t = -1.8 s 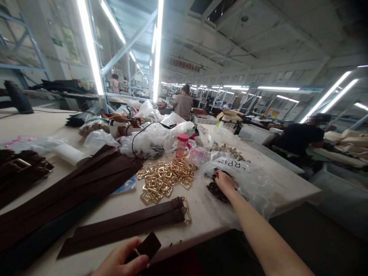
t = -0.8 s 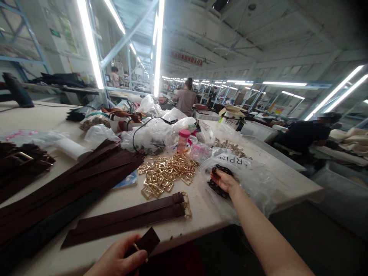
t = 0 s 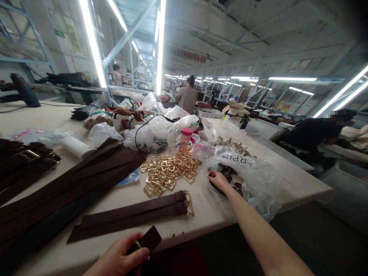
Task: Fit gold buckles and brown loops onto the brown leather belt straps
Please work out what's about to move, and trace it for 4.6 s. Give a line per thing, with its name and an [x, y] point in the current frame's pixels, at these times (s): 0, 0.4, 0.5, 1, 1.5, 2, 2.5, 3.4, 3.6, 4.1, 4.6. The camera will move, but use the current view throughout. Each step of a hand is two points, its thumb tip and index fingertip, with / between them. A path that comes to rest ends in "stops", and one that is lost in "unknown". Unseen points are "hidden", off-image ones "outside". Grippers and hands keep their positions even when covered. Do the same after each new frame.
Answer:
brown leather strap with gold buckle: [147, 242] [148, 242] [147, 242] [143, 247] [143, 232] [145, 237] [142, 244] [142, 252] [141, 254] [139, 264] [137, 275]
small brown leather loop: [212, 176] [212, 176] [212, 175] [211, 175] [154, 222] [151, 226] [149, 229] [147, 248] [144, 248] hidden hidden
left hand: [151, 248]/[149, 244] [153, 249]/[150, 246] [152, 249]/[148, 247] [151, 251]/[147, 253] [147, 241]/[145, 240] [149, 244]/[150, 236] [140, 249]/[145, 221] [141, 253]/[147, 226] [140, 249]/[144, 221] [141, 267]/[142, 243] outside
right hand: [208, 175]/[209, 174] [209, 176]/[211, 176] [210, 177]/[212, 176] [211, 176]/[209, 176] [157, 220]/[152, 219] [153, 225]/[152, 220] [153, 228]/[152, 225] [149, 242]/[147, 247] [145, 248]/[144, 236] [141, 259]/[149, 266] [143, 263]/[148, 253]

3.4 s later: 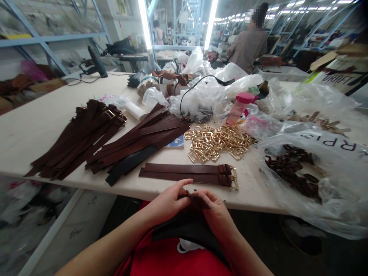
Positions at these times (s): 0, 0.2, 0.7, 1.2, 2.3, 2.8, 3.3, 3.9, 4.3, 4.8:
brown leather strap with gold buckle: [191, 199] [189, 200] [188, 205] [187, 212] [190, 210] [189, 216] [189, 216] [189, 218] [190, 216] [202, 172]
left hand: [190, 200]/[193, 182] [189, 196]/[191, 177] [189, 208]/[187, 192] [185, 223]/[189, 223] [190, 222]/[196, 222] [194, 219]/[195, 224] [189, 221]/[189, 219] [194, 217]/[192, 219] [193, 217]/[196, 215] [193, 170]/[192, 169]
right hand: [198, 195]/[195, 197] [195, 197]/[191, 189] [192, 204]/[196, 210] [191, 207]/[193, 201] [195, 204]/[197, 202] [194, 207]/[197, 205] [199, 207]/[202, 204] [197, 212]/[198, 207] [197, 212]/[195, 209] [235, 170]/[233, 167]

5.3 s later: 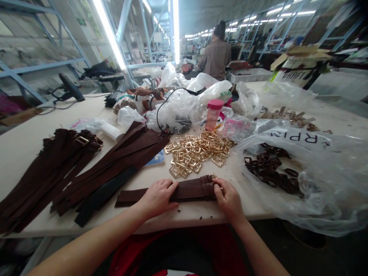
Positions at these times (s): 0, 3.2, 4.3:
brown leather strap: hidden [117, 157] [182, 201]
left hand: [178, 204]/[180, 185] [132, 152]/[133, 147] [186, 211]/[182, 198]

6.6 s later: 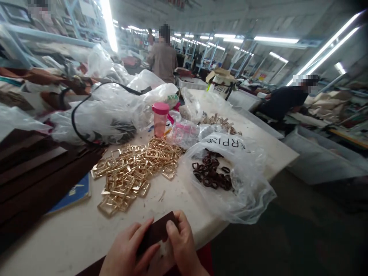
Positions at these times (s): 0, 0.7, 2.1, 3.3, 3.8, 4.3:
brown leather strap: [141, 244] outside outside [110, 266] [118, 272] outside
small brown leather loop: hidden [208, 184] [136, 244] hidden hidden hidden
gold buckle: hidden hidden hidden [169, 205] [165, 223] [163, 241]
left hand: [153, 244]/[154, 221] [152, 249]/[152, 227] [143, 254]/[149, 238] [125, 251]/[127, 249] [129, 257]/[133, 262] [134, 274]/outside
right hand: [170, 223]/[168, 226] [206, 186]/[208, 189] [148, 244]/[149, 244] [172, 215]/[169, 210] [169, 231]/[172, 212] [164, 249]/[166, 229]

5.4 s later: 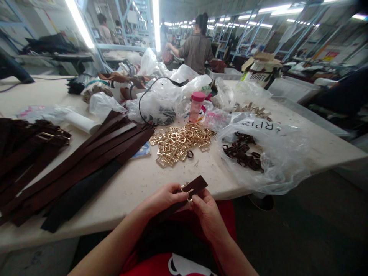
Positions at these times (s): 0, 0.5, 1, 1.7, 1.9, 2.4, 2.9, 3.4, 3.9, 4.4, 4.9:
brown leather strap: [179, 201] [181, 202] [186, 197] [185, 187] [183, 186] [176, 182] [174, 182] [183, 186] [186, 187] [191, 192] [189, 198]
gold buckle: [187, 195] [188, 195] [190, 194] [189, 181] [188, 179] [182, 173] [182, 172] [189, 181] [191, 181] [191, 189] [194, 188]
small brown leather loop: [190, 154] [190, 154] [190, 154] [190, 154] [190, 154] [190, 154] [197, 161] [198, 171] [195, 176] [196, 190] hidden
left hand: [190, 196]/[187, 198] [190, 198]/[189, 203] [194, 201]/[190, 204] [191, 184]/[191, 187] [192, 183]/[190, 187] [184, 174]/[184, 174] [183, 174]/[184, 173] [189, 182]/[191, 180] [190, 182]/[188, 171] [192, 188]/[192, 174] [190, 191]/[191, 176]
right hand: [193, 196]/[193, 186] [195, 195]/[196, 189] [197, 193]/[198, 192] [194, 181]/[194, 177] [194, 182]/[189, 177] [197, 157]/[194, 159] [198, 162]/[196, 166] [201, 172]/[198, 168] [196, 176]/[195, 171] [203, 181]/[201, 177] [196, 191]/[191, 189]

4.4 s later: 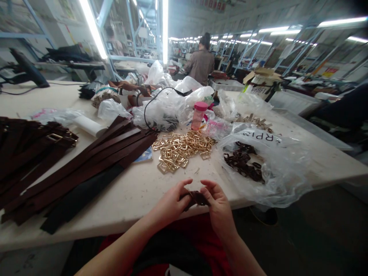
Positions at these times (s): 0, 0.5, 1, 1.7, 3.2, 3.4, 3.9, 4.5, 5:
brown leather strap: [191, 199] [189, 206] [190, 205] [187, 206] [189, 221] [189, 226] [189, 229] [175, 206] [171, 192]
gold buckle: [191, 196] [194, 196] [205, 196] [204, 200] [205, 212] [205, 217] [205, 221] [215, 196] hidden
left hand: [192, 195]/[193, 181] [190, 199]/[191, 183] [193, 216]/[196, 214] [190, 214]/[190, 211] [190, 226]/[194, 224] [187, 230]/[193, 226] [186, 232]/[189, 231] [164, 205]/[160, 207] [160, 188]/[158, 188]
right hand: [204, 189]/[202, 184] [196, 198]/[191, 197] [199, 195]/[204, 201] [193, 208]/[196, 200] [196, 219]/[200, 212] [196, 224]/[201, 219] [196, 227]/[200, 222] [209, 193]/[209, 193] [200, 192]/[199, 182]

